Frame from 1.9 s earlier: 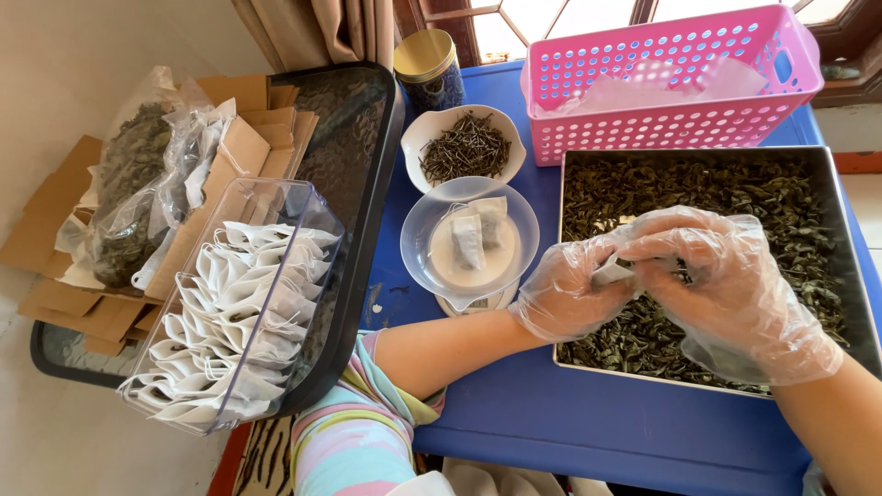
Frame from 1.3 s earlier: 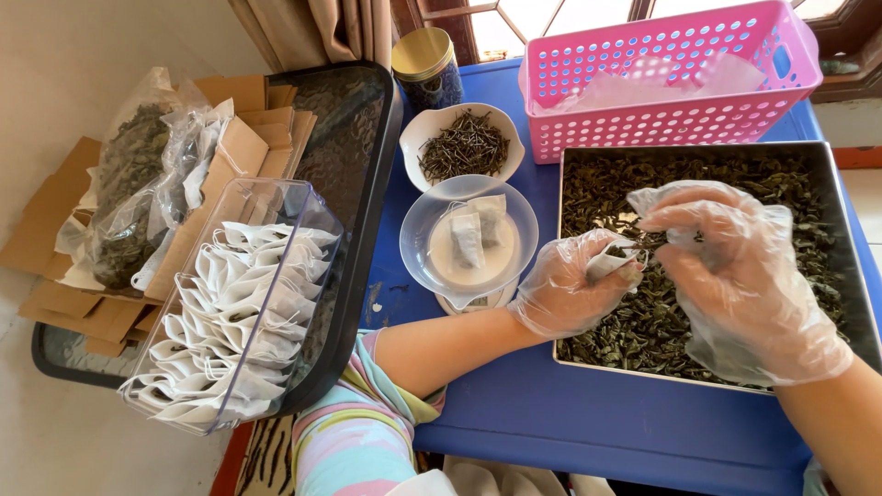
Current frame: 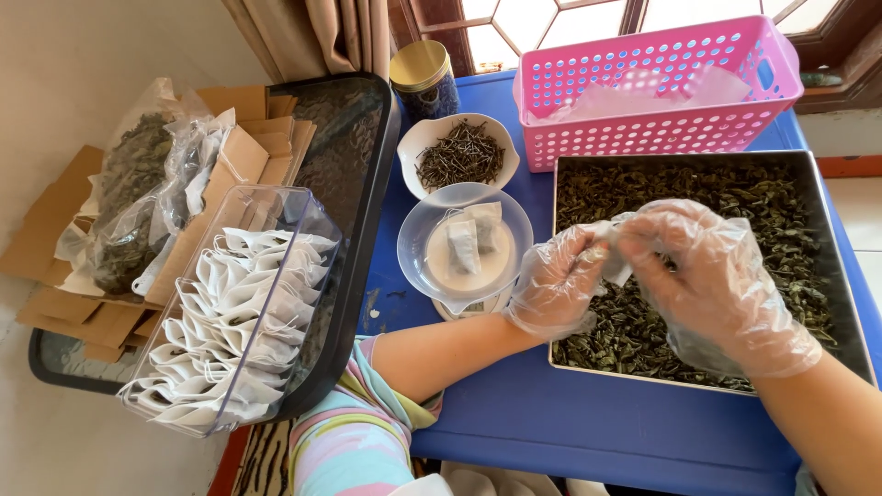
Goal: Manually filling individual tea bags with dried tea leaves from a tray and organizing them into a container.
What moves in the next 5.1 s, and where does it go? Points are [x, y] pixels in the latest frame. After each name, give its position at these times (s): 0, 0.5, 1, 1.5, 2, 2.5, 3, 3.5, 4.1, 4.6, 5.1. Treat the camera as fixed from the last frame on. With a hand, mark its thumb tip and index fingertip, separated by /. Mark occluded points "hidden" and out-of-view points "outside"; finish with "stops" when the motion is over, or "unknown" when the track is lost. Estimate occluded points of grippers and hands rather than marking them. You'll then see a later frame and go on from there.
white tea bag: [616, 265] [604, 268] [603, 260] [603, 252] [607, 243] [608, 267] [611, 272] [604, 260] [615, 270] stops
left hand: [602, 250]/[611, 245] [593, 252]/[600, 238] [597, 245]/[612, 233] [603, 247]/[619, 229] [620, 264]/[613, 223] [618, 284]/[616, 278] [629, 289]/[634, 275] [621, 278]/[607, 274] [625, 284]/[619, 259] [624, 281]/[614, 244] [621, 286]/[617, 251]
right hand: [627, 241]/[621, 239] [621, 246]/[623, 238] [617, 256]/[614, 243] [608, 268]/[609, 252] [634, 245]/[639, 242] [618, 262]/[632, 262] [622, 270]/[632, 271] [630, 267]/[646, 279] [610, 316]/[616, 282] [664, 231]/[657, 225] [651, 246]/[632, 239]

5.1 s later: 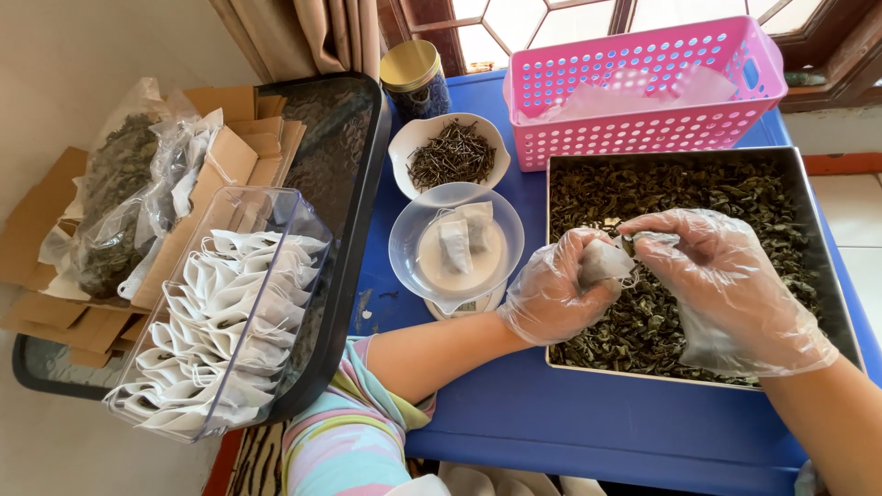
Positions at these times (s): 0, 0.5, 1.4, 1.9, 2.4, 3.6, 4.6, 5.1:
left hand: [611, 283]/[607, 248] [609, 284]/[593, 260] [609, 283]/[592, 274] [607, 284]/[597, 271] [607, 286]/[600, 266] [610, 285]/[602, 257] [607, 286]/[604, 255] [605, 286]/[604, 250]
right hand: [640, 242]/[621, 236] [643, 247]/[628, 234] [639, 254]/[652, 274] [637, 265]/[621, 246] [628, 256]/[628, 248] [632, 255]/[630, 248] [648, 241]/[643, 246] [617, 303]/[643, 273]

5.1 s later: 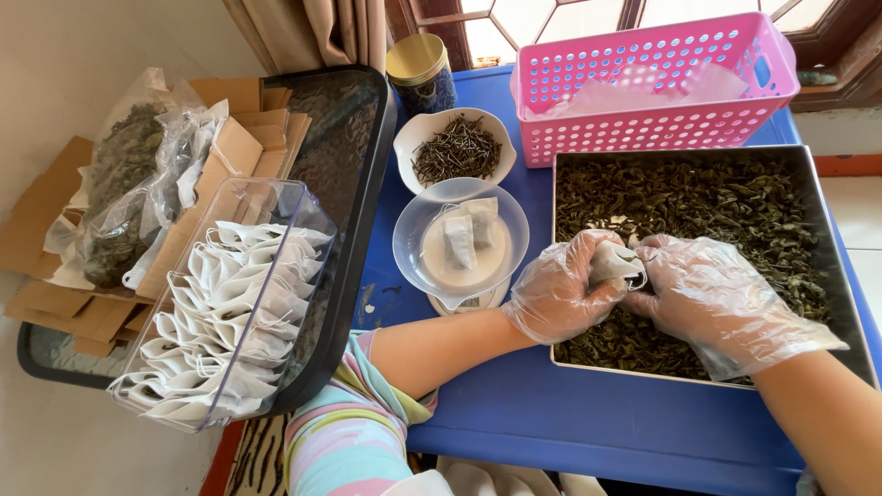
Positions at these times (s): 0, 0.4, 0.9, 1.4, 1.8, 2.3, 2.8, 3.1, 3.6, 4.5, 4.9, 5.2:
white tea bag: [615, 265] [617, 263] [613, 270] [630, 253] [624, 246] [623, 246] [618, 248] [625, 245] stops
left hand: [613, 282]/[613, 246] [615, 284]/[616, 245] [612, 288]/[615, 249] [631, 274]/[635, 242] [631, 267]/[632, 250] [625, 254]/[616, 250] [622, 266]/[639, 244] [623, 263]/[620, 255] [625, 261]/[631, 254] [624, 262]/[637, 244] [624, 261]/[652, 250] [621, 256]/[640, 238]
right hand: [624, 300]/[650, 270] [622, 300]/[629, 271] [642, 254]/[642, 238] [651, 200]/[631, 192] [661, 226]/[657, 219] [653, 234]/[643, 219] [637, 246]/[620, 220] [647, 222]/[637, 218] [654, 219]/[638, 211] [660, 215]/[663, 197] [654, 218]/[654, 203] [662, 220]/[671, 195]

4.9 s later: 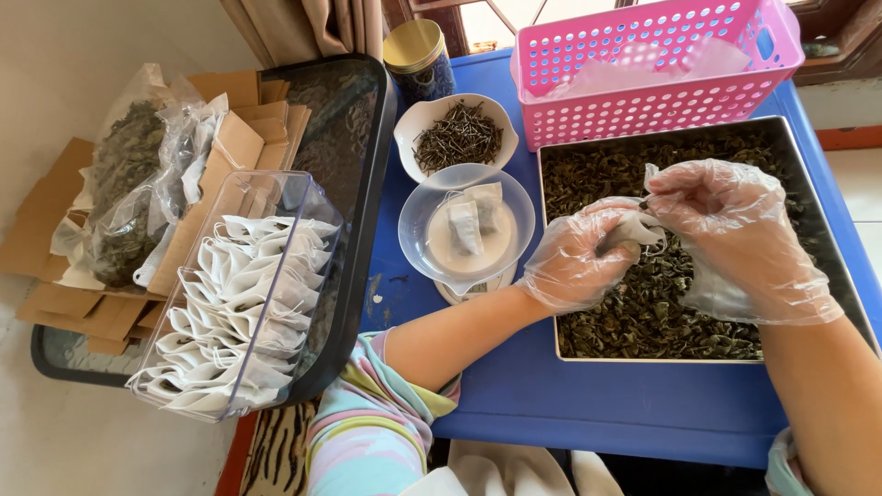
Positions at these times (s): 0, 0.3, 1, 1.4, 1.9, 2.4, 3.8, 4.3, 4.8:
white tea bag: [633, 231] [632, 229] [624, 222] [624, 222] [616, 215] [611, 232] [615, 219] [651, 195] [561, 212]
left hand: [627, 246]/[655, 234] [624, 241]/[643, 222] [624, 240]/[636, 216] [625, 236]/[634, 216] [626, 229]/[618, 230] [606, 212]/[610, 210] [623, 217]/[612, 222] [651, 268]/[641, 249] [631, 301]/[637, 307]
right hand: [656, 201]/[656, 187] [665, 204]/[674, 178] [648, 206]/[646, 198] [658, 200]/[660, 189] [647, 207]/[639, 207] [628, 223]/[624, 214] [636, 210]/[641, 208] [689, 173]/[692, 180] [583, 195]/[576, 213]

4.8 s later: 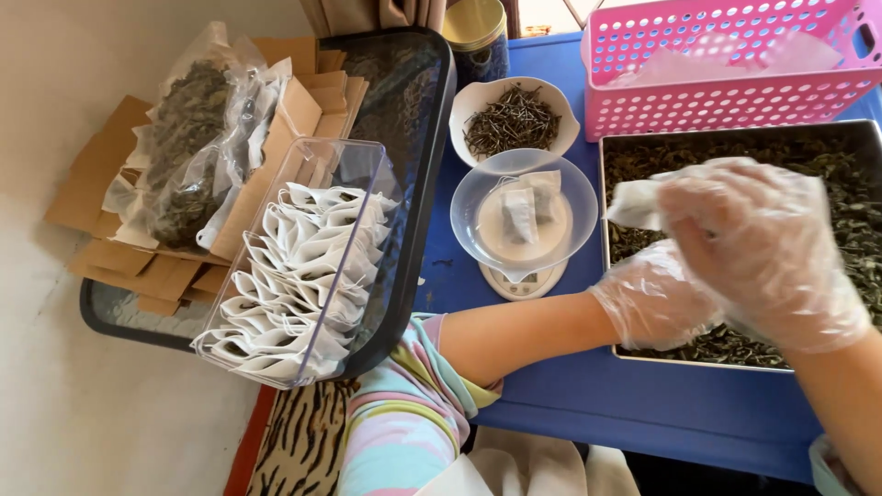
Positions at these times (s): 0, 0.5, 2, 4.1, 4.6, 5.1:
white tea bag: [638, 204] [549, 217] [549, 217] [528, 154] [307, 158] hidden
left hand: [693, 303]/[700, 309] [706, 297]/[736, 278] [718, 310]/[763, 304] [536, 459]/[537, 376] [32, 165]/[100, 124] [224, 119]/[296, 154]
right hand: [677, 187]/[668, 205] [624, 198]/[620, 185] [650, 240]/[656, 253] [540, 140]/[548, 148] [309, 135]/[310, 145] [304, 169]/[318, 183]

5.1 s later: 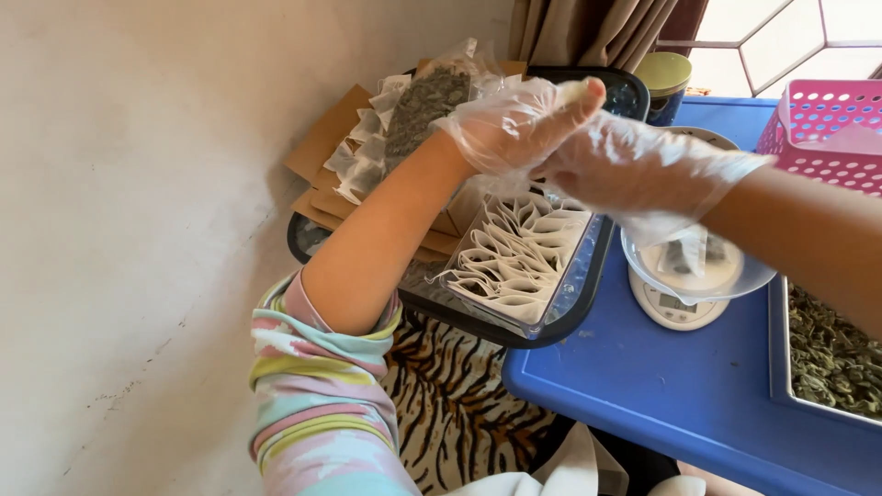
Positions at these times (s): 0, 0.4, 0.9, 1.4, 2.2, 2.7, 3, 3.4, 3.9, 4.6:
white filled tea bag: [684, 254] [684, 254] [684, 254] hidden hidden hidden hidden [680, 255] [690, 230] hidden
left hand: [598, 103]/[564, 146] [624, 150]/[581, 167] [627, 192]/[605, 184] [556, 161]/[539, 175] [624, 226]/[553, 223] [595, 268]/[535, 229] [596, 264]/[529, 226] [594, 255]/[532, 216] [599, 201]/[529, 202] [590, 183]/[558, 202]
right hand: [545, 162]/[549, 175] [606, 165]/[614, 171] [583, 191]/[628, 196] [646, 153]/[653, 160] [667, 126]/[664, 136] [612, 172]/[633, 191] [587, 154]/[606, 184] [665, 233]/[683, 215] [680, 220]/[684, 229] [591, 158]/[591, 149]

